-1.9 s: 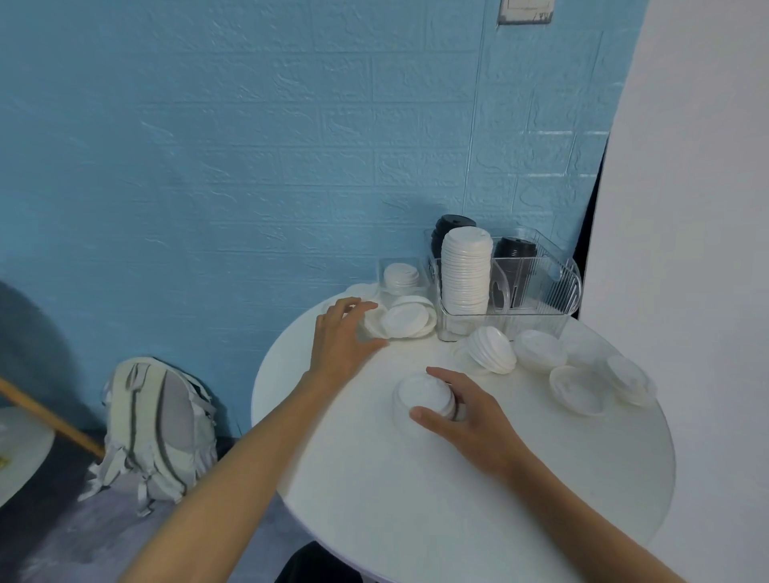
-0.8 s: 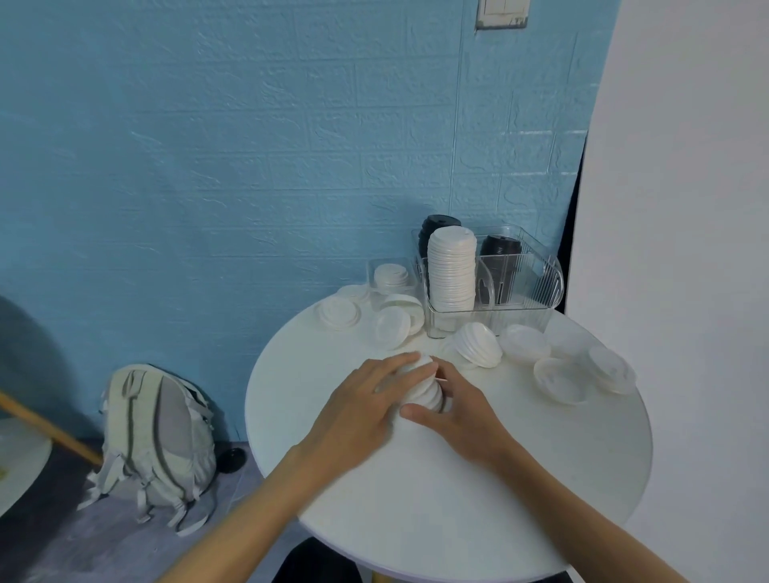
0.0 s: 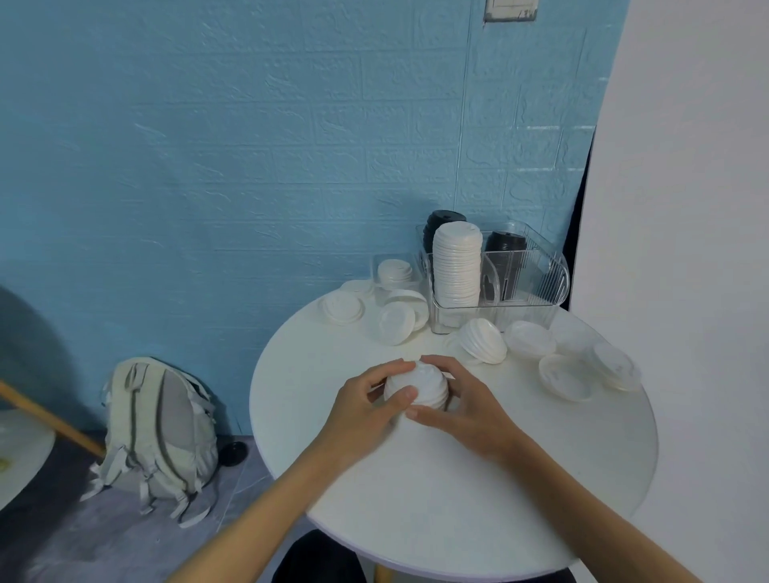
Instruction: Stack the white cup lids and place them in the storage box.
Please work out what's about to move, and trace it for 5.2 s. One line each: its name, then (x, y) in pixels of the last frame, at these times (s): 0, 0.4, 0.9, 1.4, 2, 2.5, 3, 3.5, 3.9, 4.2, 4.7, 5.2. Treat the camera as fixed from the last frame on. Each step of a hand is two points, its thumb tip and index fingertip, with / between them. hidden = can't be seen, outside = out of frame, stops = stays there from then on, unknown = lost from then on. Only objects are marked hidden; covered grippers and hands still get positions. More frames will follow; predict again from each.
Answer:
white cup lid: (395, 321) (395, 321) (395, 321) (395, 319) (402, 358) (415, 378) (413, 379) hidden hidden hidden hidden hidden
white cup lid: (408, 299) (408, 299) (408, 299) (408, 299) (408, 299) (408, 299) (408, 299) (408, 299) (405, 295) (397, 291) (409, 359) (415, 375)
left hand: (417, 389)/(414, 367) (413, 400)/(410, 366) (410, 372)/(403, 347) (425, 330)/(380, 301) (410, 382)/(405, 347) (430, 396)/(431, 377) (424, 399)/(426, 380) (406, 294)/(392, 288) (424, 286)/(391, 287) (416, 281)/(390, 284) (421, 378)/(399, 350) (424, 399)/(423, 364)
right hand: (407, 415)/(420, 365) (417, 409)/(423, 368) (416, 420)/(426, 369) (414, 419)/(426, 367) (410, 420)/(431, 351) (410, 422)/(424, 359) (407, 413)/(424, 362) (407, 412)/(423, 362) (408, 413)/(424, 362) stops

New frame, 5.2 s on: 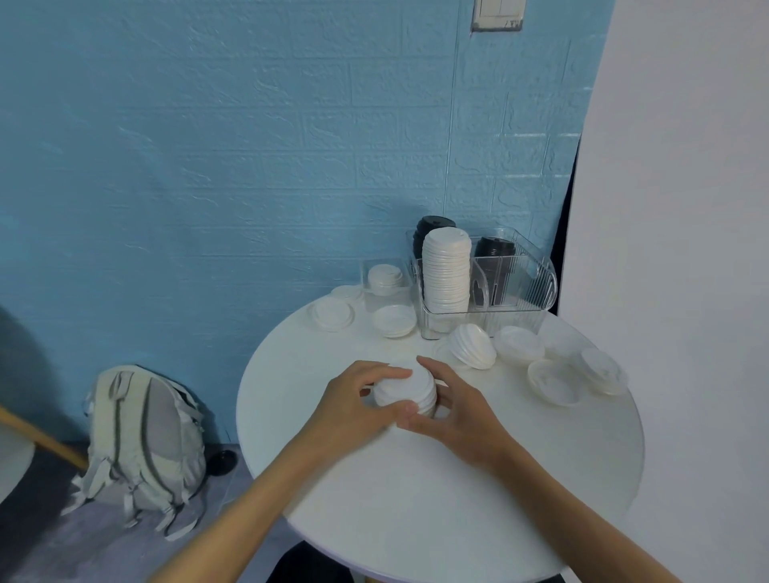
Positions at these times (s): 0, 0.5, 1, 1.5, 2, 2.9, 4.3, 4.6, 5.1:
white cup lid: (330, 314) (330, 314) (330, 314) (330, 314) (337, 314) (356, 365) (404, 385) (403, 385) hidden
left hand: (414, 406)/(412, 372) (426, 395)/(417, 375) (424, 403)/(414, 382) (358, 329)/(349, 298) (359, 327)/(334, 290) (371, 386)/(371, 343) (417, 371)/(423, 357) (412, 374)/(420, 361) (374, 378)/(376, 333)
right hand: (400, 422)/(416, 363) (400, 416)/(414, 368) (397, 418)/(412, 370) (401, 420)/(412, 371) (401, 421)/(414, 369) (401, 423)/(414, 371) (402, 419)/(412, 365) (401, 413)/(409, 366) (402, 407)/(410, 356)

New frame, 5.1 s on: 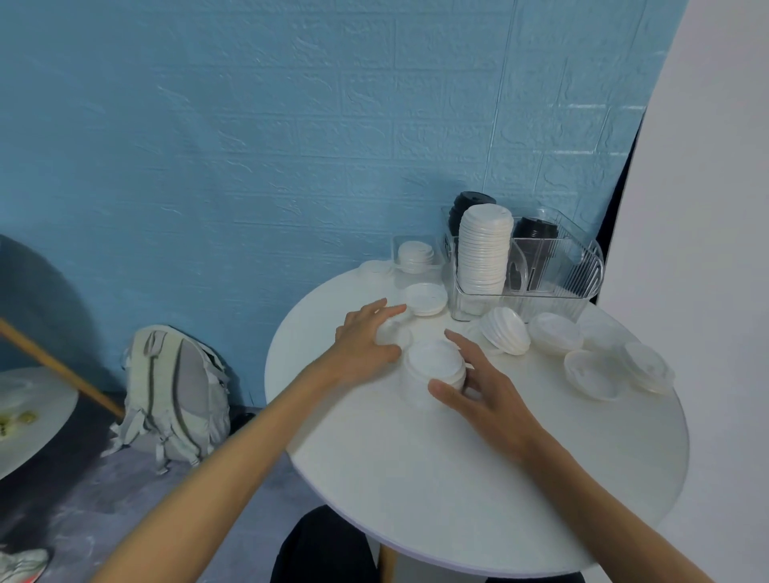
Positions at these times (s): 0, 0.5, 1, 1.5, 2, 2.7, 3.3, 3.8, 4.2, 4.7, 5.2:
white cup lid: (394, 334) (395, 330) (429, 322) (438, 363) (436, 364) hidden hidden hidden hidden hidden hidden
small bunch of white cup lids: (424, 298) (424, 298) (424, 298) (424, 298) (424, 298) (424, 298) (419, 295) (395, 315) (422, 343) (439, 354) (436, 355)
left hand: (403, 355)/(406, 309) (417, 357)/(416, 307) (457, 335)/(431, 296) (458, 387)/(458, 346) (456, 373)/(459, 351) (454, 311)/(407, 265) (439, 313)/(404, 273) (403, 350)/(395, 291) (402, 375)/(444, 308) (441, 382)/(460, 332) (445, 383)/(455, 343)

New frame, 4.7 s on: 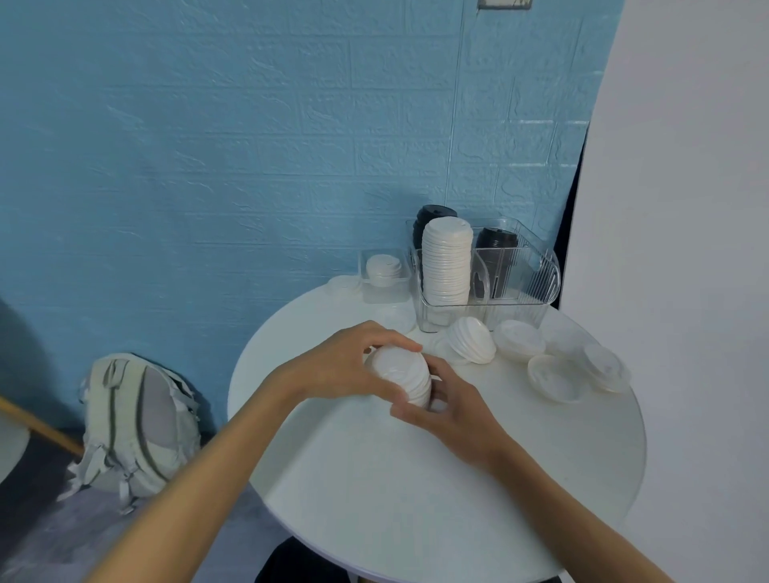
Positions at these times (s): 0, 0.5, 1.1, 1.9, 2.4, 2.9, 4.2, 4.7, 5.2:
stack of white cup lids: (406, 392) (402, 388) (401, 386) (397, 385) (398, 384) (396, 382) stops
white cup lid: (395, 317) (395, 317) (395, 317) (396, 321) (387, 338) (362, 322) (390, 366) (390, 375) hidden
left hand: (406, 397)/(423, 346) (410, 398)/(419, 358) (408, 399)/(418, 364) (420, 345)/(407, 329) (382, 362)/(386, 358) (382, 339)/(366, 299) (406, 377)/(407, 356) (404, 385)/(404, 361) (340, 316)/(334, 291)

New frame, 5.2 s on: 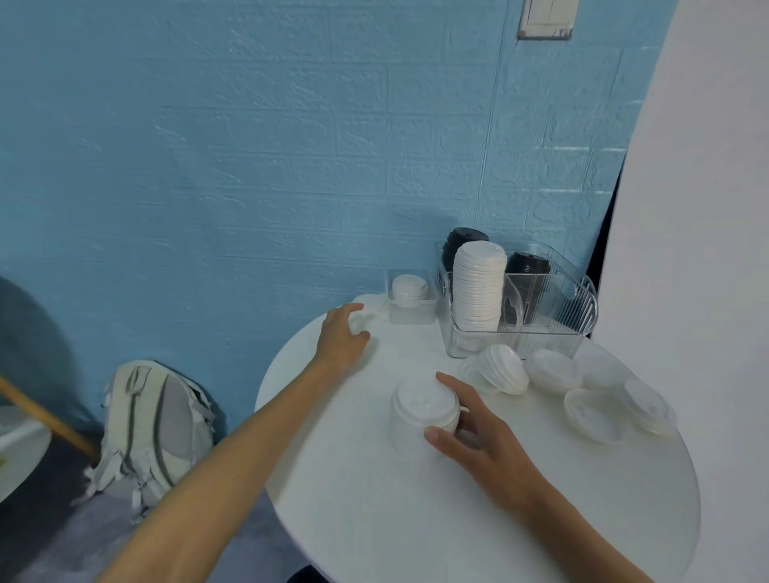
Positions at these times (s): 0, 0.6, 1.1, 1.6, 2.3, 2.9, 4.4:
white cup lid: (369, 304) (375, 307) (360, 334) (429, 400) (423, 417) hidden hidden
small bunch of white cup lids: (503, 369) (503, 369) (503, 369) (503, 369) (503, 369) (508, 373) (444, 374)
left hand: (367, 337)/(361, 310) (384, 324)/(375, 288) (377, 338)/(365, 327) (453, 402)/(444, 372) (452, 425)/(444, 394) (446, 421)/(440, 394) (450, 418)/(406, 351)
right hand: (428, 433)/(435, 379) (429, 434)/(434, 378) (430, 438)/(434, 382) (430, 435)/(434, 398) (426, 448)/(431, 402) (500, 393)/(521, 354) (435, 397)/(439, 359)

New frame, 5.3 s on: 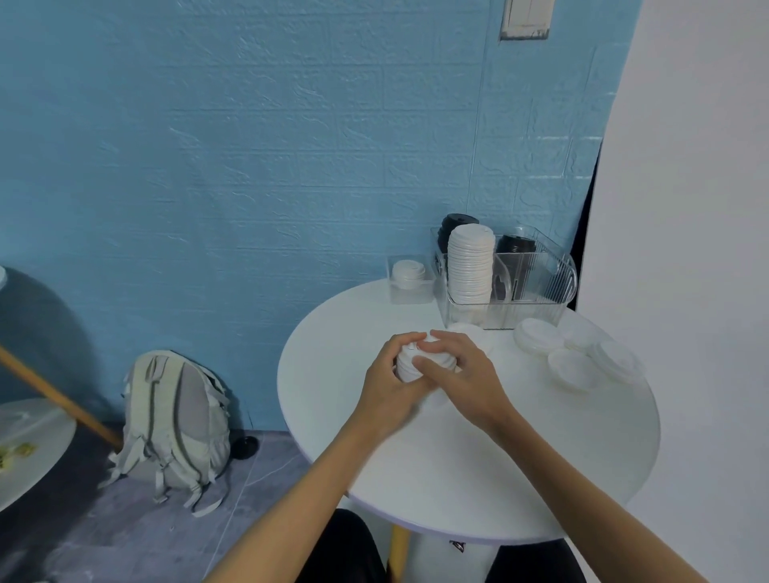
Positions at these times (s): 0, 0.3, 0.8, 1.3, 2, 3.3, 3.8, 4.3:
white cup lid: (465, 332) (465, 332) (459, 338) (466, 307) (426, 346) hidden hidden hidden
white cup lid: hidden (466, 353) (466, 353) (466, 353) hidden (461, 332) (428, 333) (425, 344)
left hand: (446, 373)/(425, 338) (448, 371)/(425, 336) (447, 370)/(426, 336) (448, 370)/(425, 331) (448, 365)/(424, 325) (446, 367)/(424, 334) (447, 366)/(404, 310) (446, 364)/(423, 328)
right hand: (416, 362)/(416, 350) (456, 324)/(468, 311) (439, 350)/(448, 338) (447, 322)/(460, 287) (414, 357)/(412, 342) (452, 344)/(453, 318) (422, 356)/(415, 321) (416, 354)/(407, 342)

